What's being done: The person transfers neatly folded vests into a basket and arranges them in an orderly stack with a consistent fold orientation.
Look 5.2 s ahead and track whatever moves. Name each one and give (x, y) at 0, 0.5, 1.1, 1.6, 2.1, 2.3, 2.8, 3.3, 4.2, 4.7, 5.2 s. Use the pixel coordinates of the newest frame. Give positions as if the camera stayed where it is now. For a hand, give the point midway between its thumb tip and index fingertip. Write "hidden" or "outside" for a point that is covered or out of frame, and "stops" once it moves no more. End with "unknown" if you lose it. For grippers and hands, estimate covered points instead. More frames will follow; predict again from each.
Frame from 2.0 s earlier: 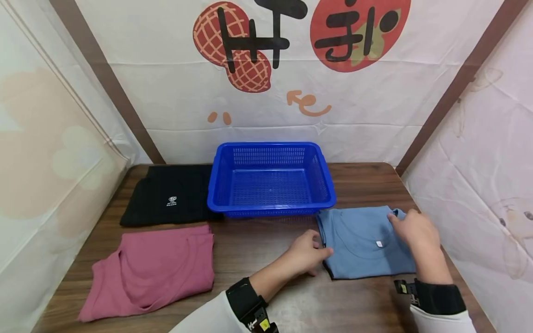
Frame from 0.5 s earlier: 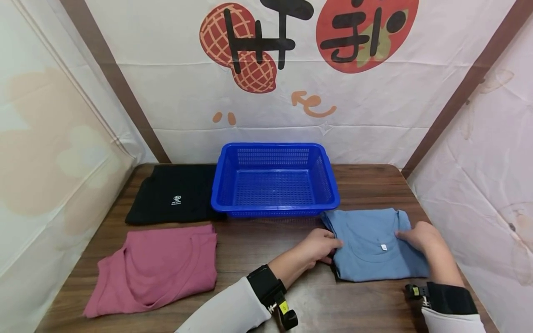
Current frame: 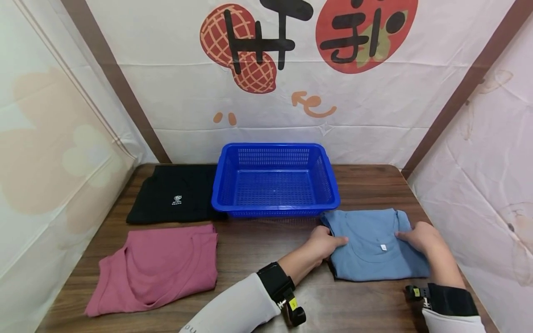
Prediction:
folded light blue vest: (374, 244) (374, 245) (373, 247) (374, 247) (377, 250) (378, 250) (377, 252) (374, 253) (364, 255) (361, 256) (355, 257)
left hand: (327, 235) (329, 237) (327, 237) (328, 239) (332, 239) (334, 238) (332, 240) (327, 242) (315, 243) (311, 246) (305, 244)
right hand: (394, 232) (393, 231) (393, 231) (394, 234) (397, 235) (398, 235) (397, 237) (394, 238) (385, 240) (382, 241) (377, 243)

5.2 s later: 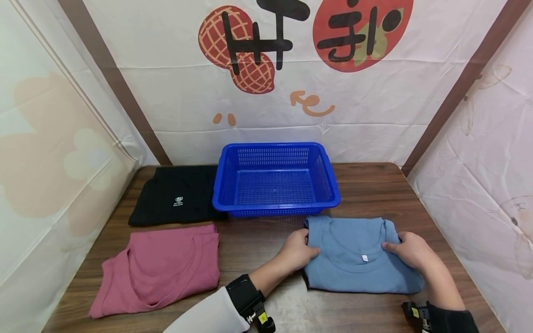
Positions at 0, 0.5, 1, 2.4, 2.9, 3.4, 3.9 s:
folded light blue vest: (356, 254) (351, 255) (344, 257) (324, 259) (319, 260) (313, 261) (307, 263)
left hand: (306, 243) (300, 243) (293, 248) (273, 248) (268, 248) (262, 251) (256, 253)
right hand: (378, 240) (373, 240) (366, 242) (346, 249) (342, 251) (337, 251) (331, 252)

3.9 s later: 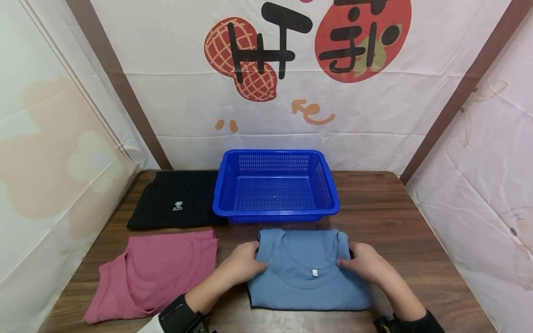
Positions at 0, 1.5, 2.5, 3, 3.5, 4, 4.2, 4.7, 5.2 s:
folded light blue vest: (306, 269) (288, 269) (285, 268) (285, 269) (285, 268) (285, 266) stops
left hand: (255, 258) (234, 258) (231, 255) (231, 252) (232, 250) stops
right hand: (330, 258) (312, 254) (314, 255) (310, 260) (311, 259) (312, 258) (313, 258) (315, 257) (319, 256)

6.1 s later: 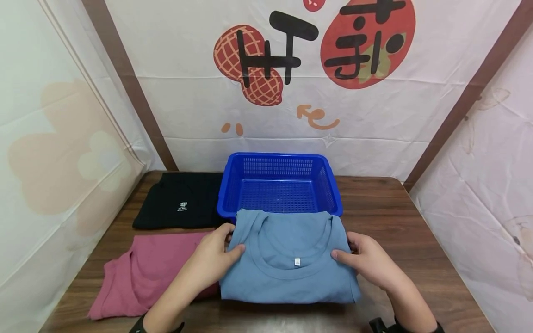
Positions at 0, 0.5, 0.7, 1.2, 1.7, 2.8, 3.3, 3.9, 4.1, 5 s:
folded light blue vest: (289, 256) (289, 243) (288, 240) (288, 233) (287, 228) (285, 208) (282, 201) (282, 194) (281, 192) (281, 187)
left hand: (231, 238) (232, 226) (231, 222) (230, 217) (229, 211) (229, 193) (228, 185) (229, 177) (230, 175) (230, 170)
right hand: (322, 250) (320, 235) (318, 232) (319, 226) (319, 221) (313, 202) (311, 195) (309, 188) (308, 186) (308, 183)

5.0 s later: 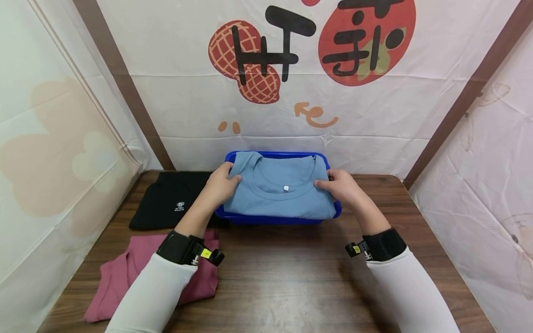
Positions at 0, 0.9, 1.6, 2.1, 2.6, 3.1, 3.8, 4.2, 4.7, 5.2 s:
right hand: (306, 182) (304, 176) (304, 175) (302, 178) (302, 180) (300, 180) (298, 182) stops

